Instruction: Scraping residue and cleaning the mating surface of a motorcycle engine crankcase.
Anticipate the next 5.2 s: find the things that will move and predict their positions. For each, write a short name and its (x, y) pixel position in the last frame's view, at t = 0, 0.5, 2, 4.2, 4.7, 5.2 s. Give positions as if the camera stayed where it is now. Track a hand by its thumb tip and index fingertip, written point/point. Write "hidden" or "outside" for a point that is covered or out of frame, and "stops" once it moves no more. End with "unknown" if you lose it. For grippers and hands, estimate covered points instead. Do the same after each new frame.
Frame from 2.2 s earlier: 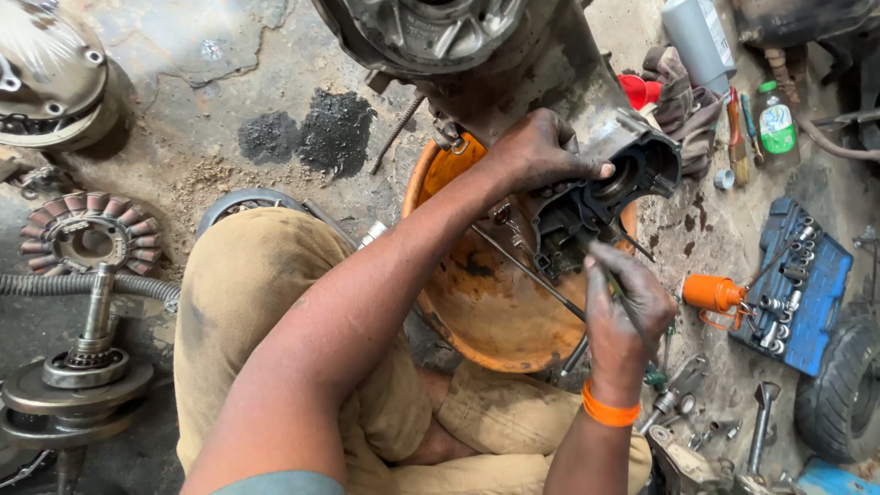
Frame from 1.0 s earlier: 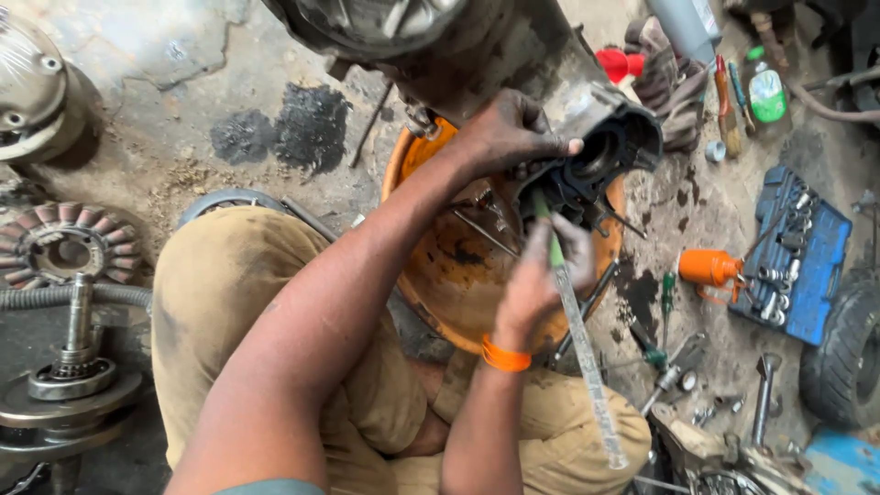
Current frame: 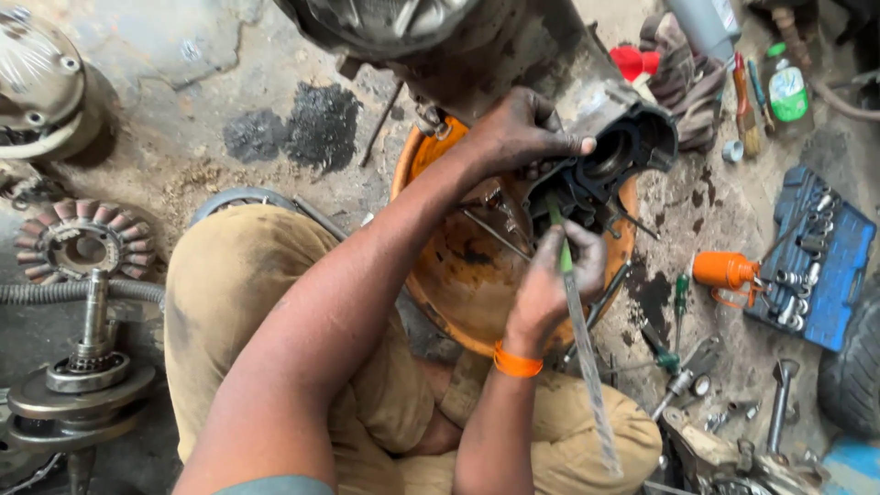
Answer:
grey metal engine crankcase: (506, 69) (507, 73) (507, 67) (540, 84) (539, 106) (540, 93)

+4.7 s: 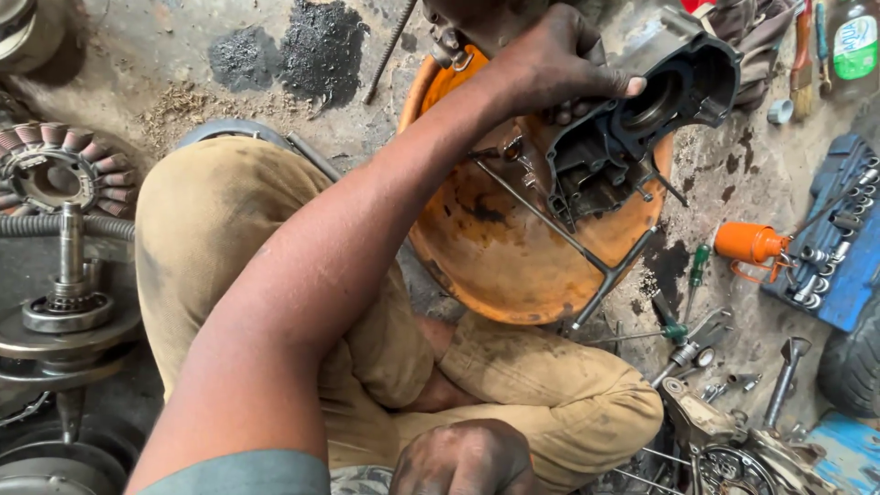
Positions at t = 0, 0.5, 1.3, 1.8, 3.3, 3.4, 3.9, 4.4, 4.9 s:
green and silver hacksaw blade: hidden hidden (653, 255) (652, 211) (740, 310) (759, 316) (752, 306) (760, 329) (740, 321)
grey metal engine crankcase: (577, 34) (580, 18) outside outside outside stops
left hand: (639, 88)/(582, 92) (644, 78)/(590, 83) (637, 81)/(584, 83) (644, 78)/(590, 82) (646, 87)/(599, 83) (647, 87)/(597, 87) (651, 89)/(598, 92) (648, 87)/(599, 79) (642, 89)/(590, 91)

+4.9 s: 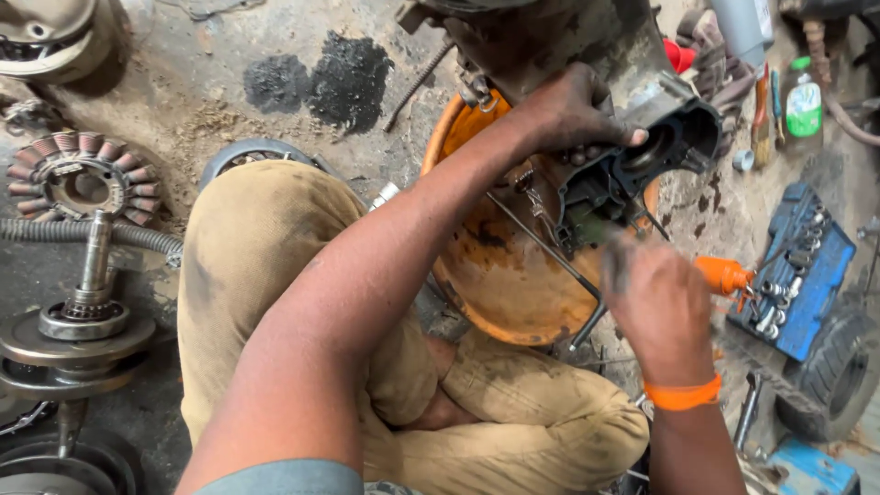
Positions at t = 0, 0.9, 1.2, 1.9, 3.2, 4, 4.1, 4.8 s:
green and silver hacksaw blade: (729, 344) (703, 353) (718, 326) (735, 347) (681, 372) (700, 359) (700, 358) (696, 370)
grey metal engine crankcase: (575, 48) (574, 49) (576, 45) (573, 47) (587, 54) (590, 67) (594, 67) (592, 60)
left hand: (643, 139)/(596, 138) (643, 136)/(601, 115) (645, 136)/(597, 135) (641, 136)/(596, 135) (642, 132)/(602, 109) (644, 136)/(600, 130) stops
right hand: (610, 247)/(608, 231) (609, 259)/(623, 275) (621, 232)/(633, 266) (630, 241)/(638, 243) (601, 276)/(621, 285) (605, 259)/(611, 256) (611, 260)/(621, 265) (602, 265)/(605, 259)

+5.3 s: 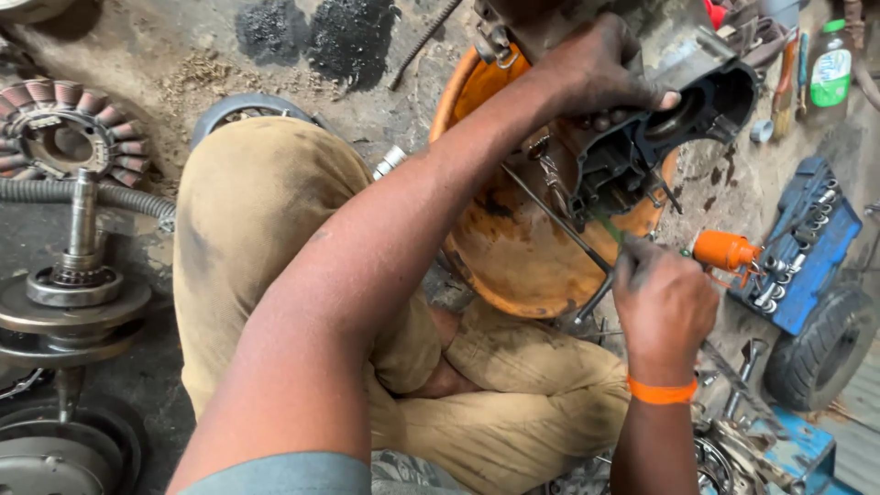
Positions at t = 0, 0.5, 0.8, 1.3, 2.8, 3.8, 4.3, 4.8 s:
green and silver hacksaw blade: (712, 353) (717, 360) (623, 250) (624, 245) hidden (570, 269) stops
grey metal engine crankcase: (622, 21) (620, 26) (618, 17) (622, 22) (641, 56) hidden hidden (544, 145)
black smartphone: hidden hidden hidden hidden hidden hidden outside (510, 451)
right hand: (620, 253)/(624, 244) (619, 261)/(624, 249) (630, 259)/(642, 250) (629, 250)/(634, 237) (621, 235)/(633, 207) (655, 475)/(641, 476) outside (485, 473)/(502, 469)

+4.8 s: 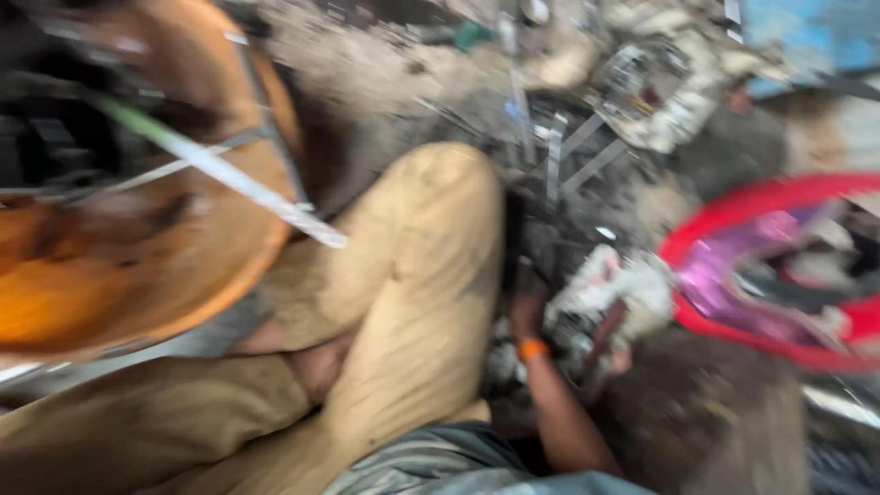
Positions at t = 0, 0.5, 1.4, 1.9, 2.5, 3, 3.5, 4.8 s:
green and silver hacksaw blade: (213, 166) (213, 166) (126, 103) (272, 97) (283, 108) (119, 84) (140, 96) (135, 125)
grey metal engine crankcase: (48, 117) outside outside outside outside outside outside outside
left hand: (31, 72)/(30, 83) outside outside outside outside outside outside outside
right hand: (516, 283)/(524, 264) (401, 171)/(406, 142) (173, 141)/(106, 117) (143, 118)/(100, 96) (148, 143)/(137, 131) (125, 110)/(119, 94) (147, 122)/(118, 99) (111, 147)/(101, 125)

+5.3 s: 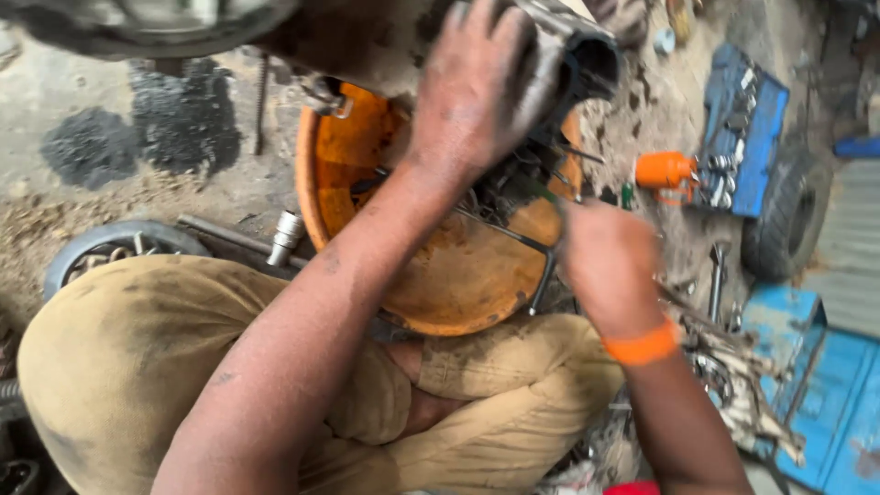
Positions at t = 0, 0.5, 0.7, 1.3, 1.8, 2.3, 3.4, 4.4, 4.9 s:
green and silver hacksaw blade: (557, 201) (557, 211) (535, 234) (525, 262) (548, 226) (544, 209) (509, 256) (517, 223) (522, 206)
grey metal engine crankcase: (369, 39) (362, 42) (362, 39) (360, 32) (361, 27) (361, 31) outside outside outside
left hand: (545, 59)/(525, 12) (530, 52)/(509, 7) (531, 57)/(509, 4) (530, 55)/outside (532, 53)/(515, 1) (538, 55)/outside (516, 31)/(494, 14) (524, 103)/(518, 22) (511, 99)/outside
right hand: (589, 238)/(568, 208) (559, 258)/(566, 241) (544, 267)/(540, 259) (549, 280)/(552, 256) (560, 244)/(580, 224) (548, 225)/(551, 216) (517, 251)/(484, 234) (479, 197)/(479, 185) (519, 219)/(518, 206)

